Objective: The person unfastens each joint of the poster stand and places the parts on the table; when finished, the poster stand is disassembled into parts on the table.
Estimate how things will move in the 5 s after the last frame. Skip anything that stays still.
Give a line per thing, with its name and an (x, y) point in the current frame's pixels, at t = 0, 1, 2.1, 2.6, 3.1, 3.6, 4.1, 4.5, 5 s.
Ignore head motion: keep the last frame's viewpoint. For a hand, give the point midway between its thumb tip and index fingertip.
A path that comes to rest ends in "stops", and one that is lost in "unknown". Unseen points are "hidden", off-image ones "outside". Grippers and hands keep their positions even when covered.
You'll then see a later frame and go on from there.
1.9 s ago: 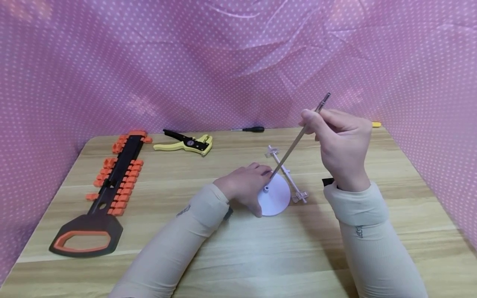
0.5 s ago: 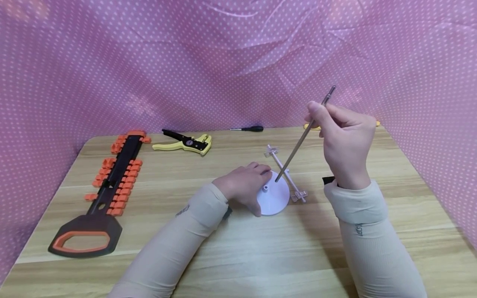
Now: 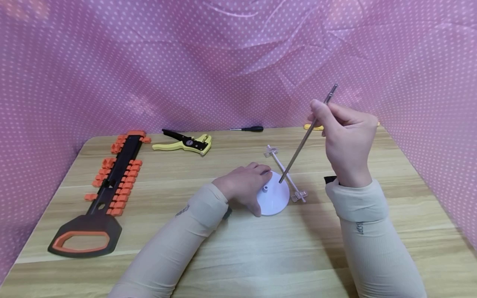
thin metal rod: (308, 133) (311, 133) (313, 134) (314, 135) (314, 136) (311, 137) (312, 143) (317, 139) (308, 148)
right hand: (308, 108) (311, 104) (313, 102) (312, 102) (311, 103) (308, 107) (304, 113) (308, 108) (298, 119)

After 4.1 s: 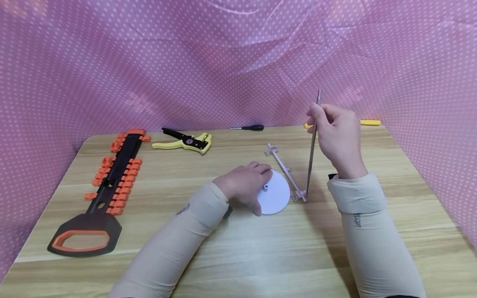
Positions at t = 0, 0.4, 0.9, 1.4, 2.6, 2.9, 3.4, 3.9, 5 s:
thin metal rod: (313, 142) (318, 138) (309, 147) (306, 141) (304, 146) (303, 139) (303, 144) (306, 148) (306, 150)
right hand: (305, 111) (309, 106) (299, 118) (291, 123) (290, 119) (296, 122) (295, 125) (292, 132) (293, 135)

